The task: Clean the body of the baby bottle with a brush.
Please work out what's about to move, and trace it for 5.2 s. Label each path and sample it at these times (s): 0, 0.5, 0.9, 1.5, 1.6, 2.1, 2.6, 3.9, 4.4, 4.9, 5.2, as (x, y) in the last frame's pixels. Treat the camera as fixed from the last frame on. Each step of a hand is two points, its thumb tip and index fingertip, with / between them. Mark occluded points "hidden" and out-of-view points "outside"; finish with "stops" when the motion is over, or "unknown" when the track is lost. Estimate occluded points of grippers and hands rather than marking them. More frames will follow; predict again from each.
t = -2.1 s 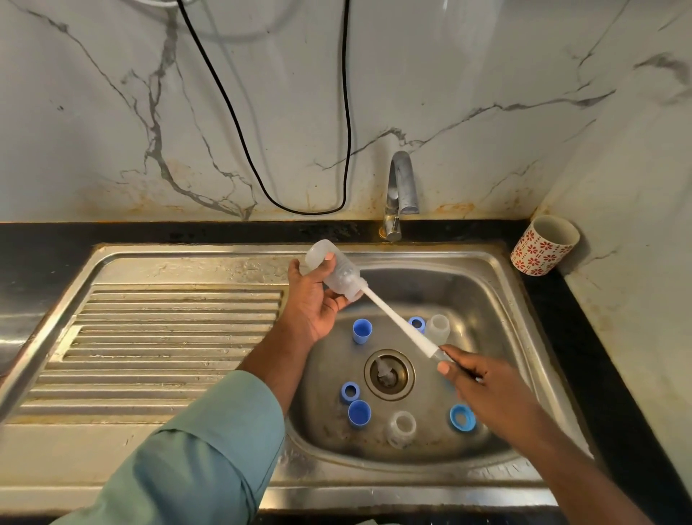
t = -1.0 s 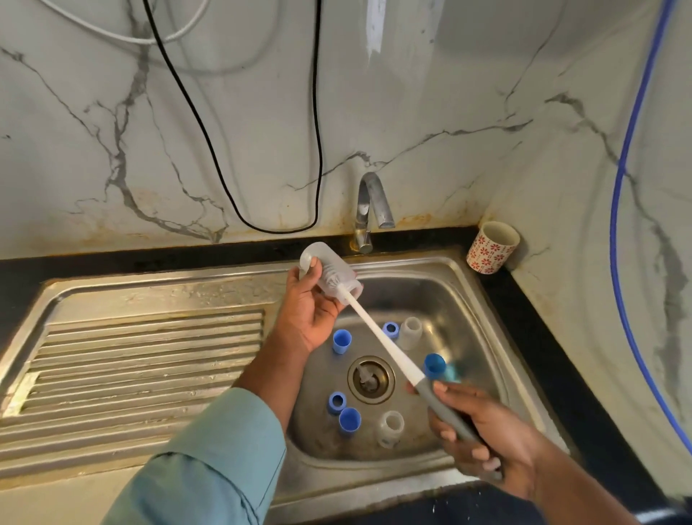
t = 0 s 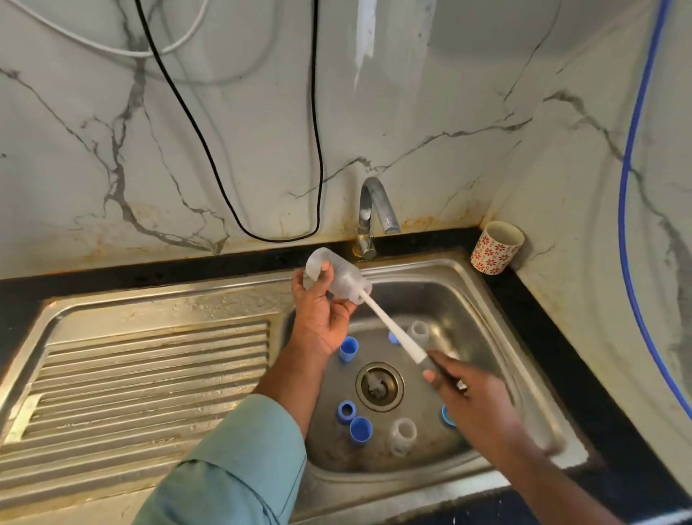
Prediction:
translucent baby bottle body: (339, 276) (345, 274) (336, 264) (333, 291) (330, 294) (328, 297) (318, 298) (326, 318) (330, 308) (325, 297) (321, 291)
white and grey bottle brush: (411, 346) (426, 346) (409, 334) (411, 341) (416, 338) (409, 332) (408, 348) (412, 362) (421, 359) (406, 358) (414, 355)
left hand: (337, 263)/(320, 259) (340, 261)/(332, 252) (326, 252)/(322, 248) (331, 278)/(314, 275) (326, 283)/(313, 281) (327, 283)/(305, 282) (319, 286)/(297, 287) (321, 307)/(305, 305) (316, 297)/(314, 292) (314, 289)/(310, 287) (305, 284)/(312, 279)
right hand: (426, 374)/(419, 360) (441, 358)/(440, 376) (414, 368)/(420, 343) (429, 363)/(446, 351) (436, 358)/(453, 351) (430, 359)/(424, 336) (425, 367)/(431, 381) (429, 380)/(422, 369) (441, 374)/(432, 370) (422, 374)/(420, 388) (436, 365)/(430, 385)

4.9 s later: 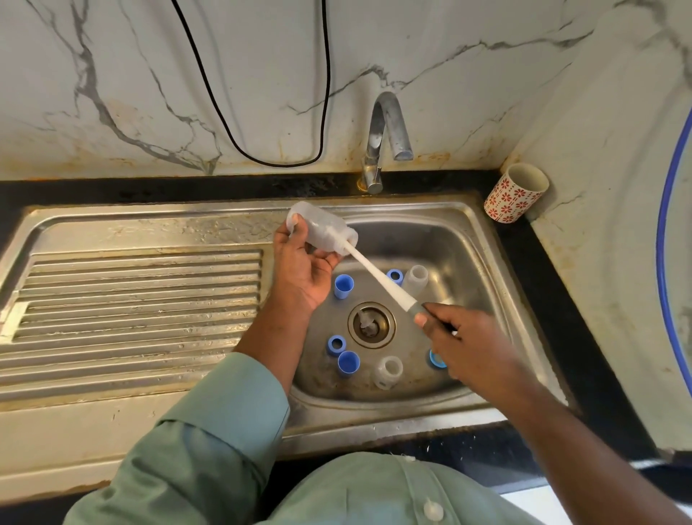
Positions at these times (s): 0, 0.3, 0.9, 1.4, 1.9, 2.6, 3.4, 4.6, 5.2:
translucent baby bottle body: (322, 228) (318, 221) (315, 235) (322, 235) (314, 229) (313, 232) (310, 209) (299, 220) (273, 200)
white and grey bottle brush: (402, 298) (411, 295) (395, 306) (408, 302) (395, 303) (392, 296) (380, 283) (416, 253) (381, 266)
left hand: (310, 218)/(307, 216) (300, 211)/(310, 207) (311, 217)/(297, 214) (301, 228)/(299, 206) (294, 184)/(317, 214) (300, 202)/(293, 214) (304, 188)/(287, 187) (281, 196)/(288, 204) (264, 178)/(245, 179)
right hand: (417, 315)/(413, 329) (433, 307)/(424, 327) (411, 316)/(404, 328) (427, 321)/(417, 314) (413, 328)/(403, 322) (402, 333)/(403, 279) (388, 302)/(383, 291) (460, 268)/(458, 249) (404, 279)/(403, 274)

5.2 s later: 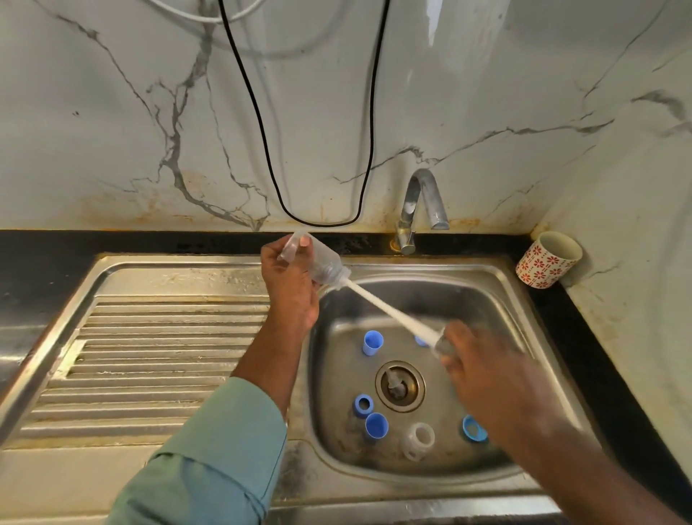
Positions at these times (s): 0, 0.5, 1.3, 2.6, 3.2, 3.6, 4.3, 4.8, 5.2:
translucent baby bottle body: (318, 260) (310, 257) (304, 260) (298, 265) (297, 259) (297, 255) (314, 255) (326, 261) (316, 260)
white and grey bottle brush: (419, 329) (417, 321) (416, 273) (389, 346) (386, 344) (399, 315) (411, 336) (417, 317) (402, 338)
left hand: (312, 241)/(295, 241) (292, 231)/(300, 239) (300, 237)/(286, 229) (289, 241)/(283, 243) (280, 228)/(280, 238) (286, 222)/(286, 233) (300, 217)/(305, 223) (322, 230)/(285, 229) (292, 227)/(306, 235)
right hand: (443, 344)/(442, 339) (433, 357)/(429, 327) (456, 276)/(458, 259) (412, 358)/(400, 386) (403, 356)/(396, 381) (415, 335)/(415, 334) (429, 348)/(431, 369) (430, 328)/(439, 350) (422, 351)/(415, 381)

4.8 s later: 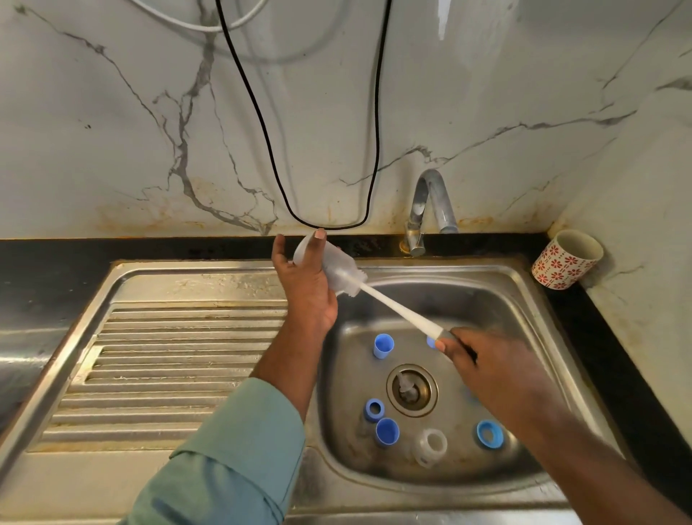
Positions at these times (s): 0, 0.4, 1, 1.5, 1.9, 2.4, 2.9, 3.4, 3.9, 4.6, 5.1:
translucent baby bottle body: (332, 266) (321, 266) (332, 281) (324, 265) (322, 263) (309, 267) (326, 276) (340, 270) (309, 280) (295, 279) (295, 274)
white and grey bottle brush: (425, 325) (409, 348) (413, 346) (412, 354) (406, 347) (447, 342) (470, 359) (487, 349) (439, 350) (422, 371) (425, 360)
left hand: (327, 236)/(290, 235) (296, 234)/(312, 241) (325, 246)/(321, 254) (314, 266)/(315, 268) (261, 256)/(287, 260) (314, 237)/(290, 251) (318, 246)/(303, 267) (335, 243)/(310, 262) (306, 250)/(283, 271) (283, 252)/(270, 278) (289, 246)/(272, 269)
right hand: (438, 336)/(448, 359) (429, 362)/(422, 392) (431, 347)/(436, 381) (432, 367)/(418, 393) (423, 359)/(412, 381) (474, 374)/(473, 355) (481, 386)/(491, 348) (519, 363)/(508, 370) (456, 365)/(470, 382) (439, 378)/(432, 403) (443, 368)/(447, 393)

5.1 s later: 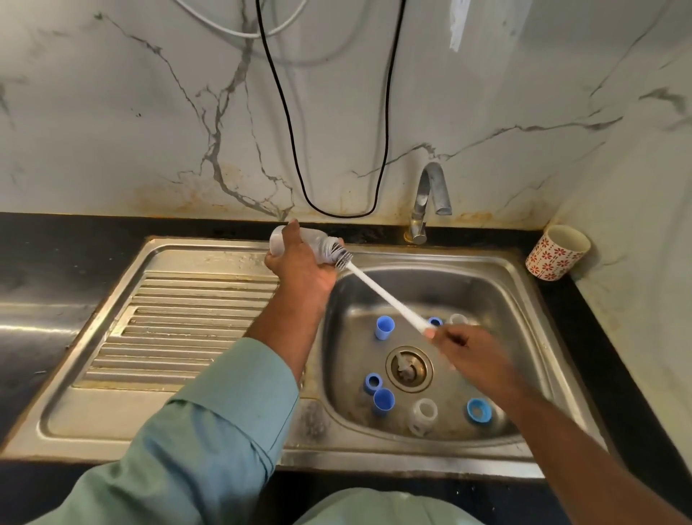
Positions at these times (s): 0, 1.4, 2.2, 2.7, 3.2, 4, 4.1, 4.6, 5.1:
translucent baby bottle body: (309, 244) (317, 234) (316, 229) (307, 239) (317, 238) (312, 240) stops
white and grey bottle brush: (417, 322) (421, 329) (435, 317) (432, 304) (429, 291) (424, 290) (420, 306) (432, 288) (415, 307)
left hand: (306, 217)/(290, 239) (311, 204)/(308, 219) (321, 203)/(299, 211) (310, 213)/(284, 226) (325, 215)/(293, 221) (313, 215)/(289, 230) stops
right hand: (432, 327)/(435, 351) (430, 340)/(426, 366) (447, 313)/(447, 353) (443, 324)/(456, 317) (444, 307)/(450, 304) (442, 301)/(445, 304) (436, 308)/(434, 324) (445, 298)/(441, 271) (424, 326)/(429, 328)

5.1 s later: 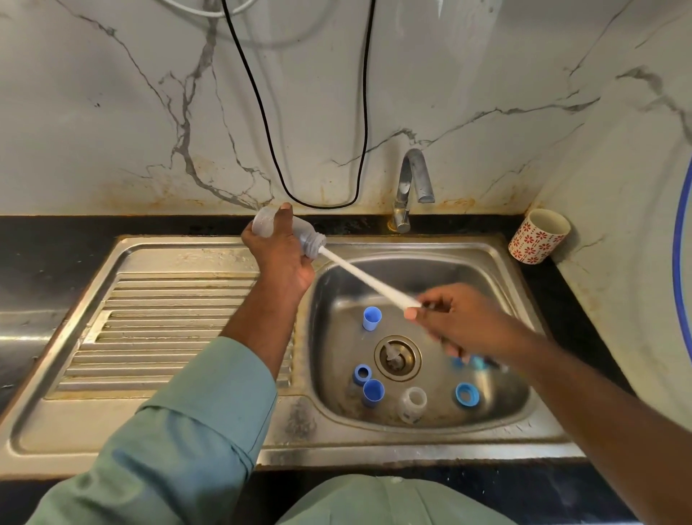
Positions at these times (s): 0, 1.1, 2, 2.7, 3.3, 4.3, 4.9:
translucent baby bottle body: (290, 232) (316, 246) (298, 251) (293, 257) (315, 256) (336, 251) (328, 255)
white and grey bottle brush: (400, 299) (402, 310) (394, 309) (383, 299) (393, 300) (416, 300) (410, 307)
left hand: (294, 207)/(268, 221) (332, 231)/(297, 225) (303, 233)/(279, 255) (293, 237)/(281, 256) (323, 247)/(309, 262) (360, 271)/(332, 234) (353, 270)/(321, 236)
right hand: (409, 318)/(415, 320) (401, 316)/(388, 289) (401, 321)/(380, 285) (393, 317)/(368, 274) (403, 317)/(385, 289) (423, 301)/(405, 273) (416, 306)/(398, 280)

